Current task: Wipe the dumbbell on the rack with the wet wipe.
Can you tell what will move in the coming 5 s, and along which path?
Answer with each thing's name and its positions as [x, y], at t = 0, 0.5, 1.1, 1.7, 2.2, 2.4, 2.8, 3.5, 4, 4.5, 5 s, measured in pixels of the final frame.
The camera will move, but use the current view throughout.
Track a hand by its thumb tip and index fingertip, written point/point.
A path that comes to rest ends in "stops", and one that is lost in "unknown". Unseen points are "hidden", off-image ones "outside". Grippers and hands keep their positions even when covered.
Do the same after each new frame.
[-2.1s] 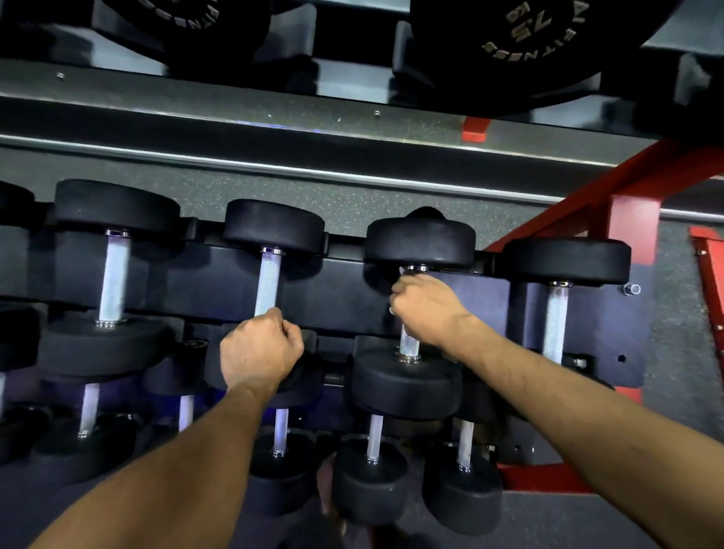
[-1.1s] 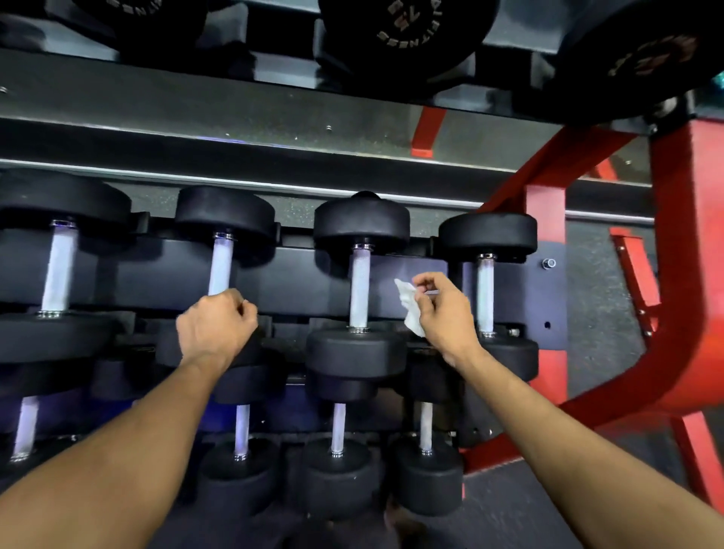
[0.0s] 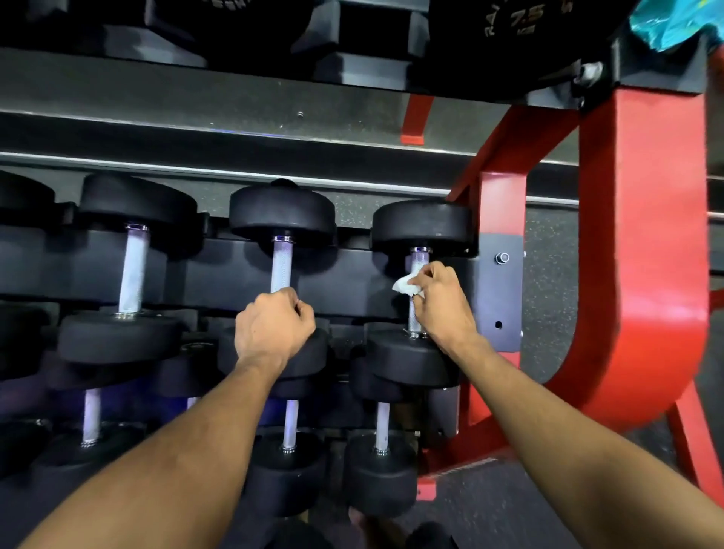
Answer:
white wet wipe: [407, 285] [418, 275] [406, 298] [409, 272] [409, 267] [405, 317] [406, 274] [413, 299] [420, 285] [413, 308] [421, 310]
right hand: [419, 298]/[412, 289] [413, 307]/[406, 306] [411, 316]/[409, 317] [415, 303]/[414, 302] [420, 298]/[423, 302] [416, 329]/[428, 335] [421, 281]/[415, 278] [431, 313]/[418, 302] [435, 306]/[424, 304] [420, 323]/[422, 310] [427, 318]/[431, 311]

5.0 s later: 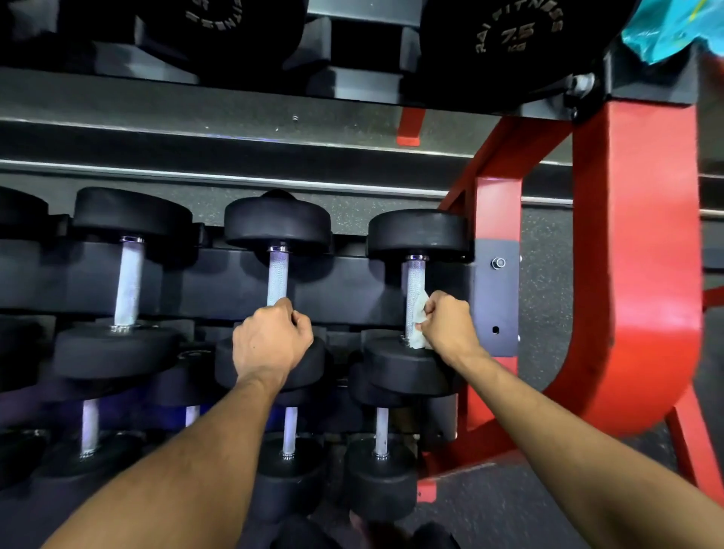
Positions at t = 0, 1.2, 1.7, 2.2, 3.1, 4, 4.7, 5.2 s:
white wet wipe: [419, 318] [405, 294] [402, 306] [407, 314] [412, 269] [412, 268] [402, 307] [407, 360]
left hand: [294, 315]/[287, 328] [294, 316]/[287, 327] [292, 315]/[285, 328] [295, 315]/[288, 326] [295, 316]/[288, 327] [294, 315]/[287, 328] [294, 316]/[289, 328] [301, 339]/[296, 351]
right hand: [424, 326]/[429, 319] [422, 278]/[408, 280] [428, 280]/[396, 288] [422, 305]/[409, 301] [427, 285]/[418, 269] [408, 303]/[405, 299] [405, 333]/[400, 330] [427, 363]/[404, 354]

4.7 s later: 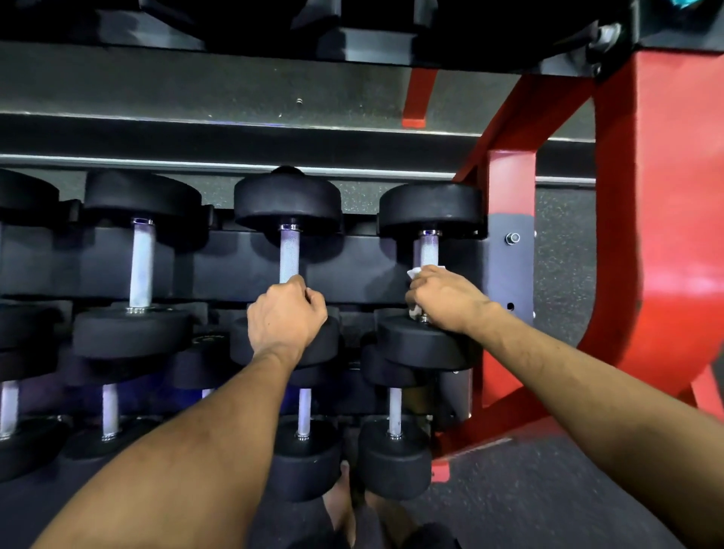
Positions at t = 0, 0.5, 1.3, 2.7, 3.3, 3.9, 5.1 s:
white wet wipe: [415, 283] [423, 332] [392, 443] [394, 396] [388, 417] [384, 395] [384, 397]
left hand: [308, 292]/[303, 304] [316, 314]/[312, 326] [327, 461]/[330, 457] [321, 439]/[314, 446] stops
right hand: [419, 309]/[414, 306] [444, 334]/[421, 326] [392, 440]/[390, 440] [394, 425]/[393, 417] [394, 421]/[390, 424] [396, 407]/[391, 406] [398, 410]/[392, 400]

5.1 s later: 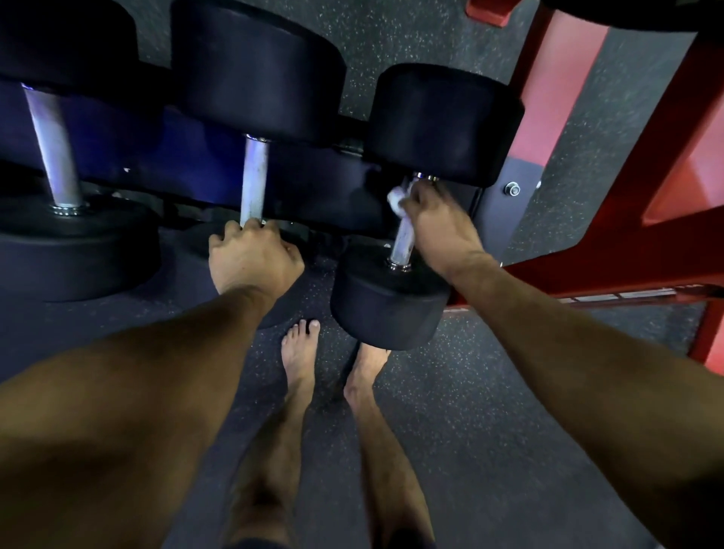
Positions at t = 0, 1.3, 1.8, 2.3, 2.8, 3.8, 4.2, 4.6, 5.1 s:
white wet wipe: [397, 200] [409, 251] [418, 227] [416, 241] [407, 227] [397, 202] [396, 200] [416, 226] [398, 207]
right hand: [418, 224]/[409, 209] [414, 243]/[416, 239] [414, 237]/[414, 251] [420, 224]/[409, 246] [426, 216]/[409, 223] [442, 183]/[424, 183] [436, 182]/[419, 184] [416, 217]/[413, 227] [420, 226]/[409, 209]

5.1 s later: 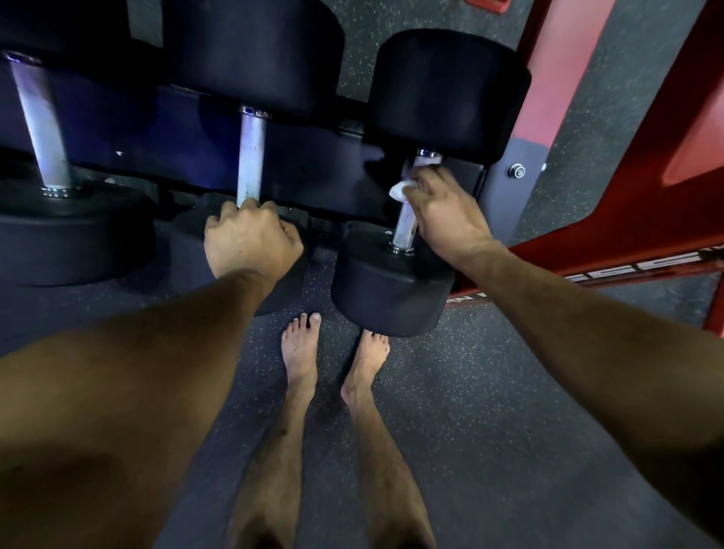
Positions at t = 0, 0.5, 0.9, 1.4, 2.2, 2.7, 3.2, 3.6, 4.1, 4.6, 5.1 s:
white wet wipe: [400, 190] hidden hidden hidden [262, 209] [231, 180] [237, 157] [234, 160] [238, 157] [237, 150] [232, 148]
left hand: [277, 226]/[262, 231] [275, 225]/[260, 230] [274, 225]/[259, 230] [275, 228]/[261, 233] [142, 225]/[148, 222] [98, 200]/[98, 201] [105, 199]/[81, 201] [107, 197]/[82, 203] [101, 197]/[78, 203] [101, 196]/[81, 201] [104, 197]/[83, 199]
right hand: [423, 209]/[411, 192] [412, 204]/[416, 207] [402, 202]/[403, 199] [393, 240]/[382, 238] [261, 198]/[260, 196] [246, 190]/[235, 190] [262, 176]/[252, 160] [243, 180]/[248, 186] [247, 170]/[256, 173] [255, 166]/[250, 158] [254, 172]/[245, 153]

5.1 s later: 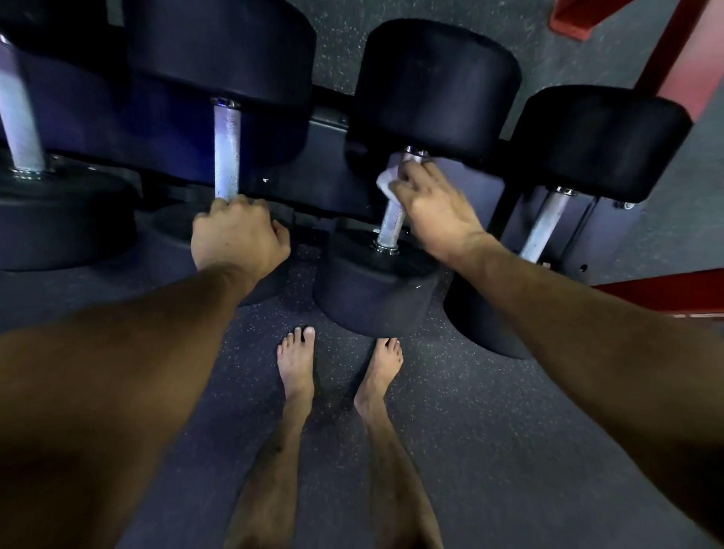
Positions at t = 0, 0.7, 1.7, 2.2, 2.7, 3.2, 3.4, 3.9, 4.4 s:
white wet wipe: [389, 183] [381, 234] [399, 228] [401, 231] [391, 223] [384, 187] [380, 215] [400, 230] [369, 211]
right hand: [410, 206]/[398, 188] [398, 247]/[388, 239] [411, 237]/[408, 229] [411, 239]/[399, 236] [414, 210]/[403, 210] [428, 156]/[409, 156] [413, 188]/[389, 185] [407, 210]/[395, 220] [391, 225]/[375, 220]

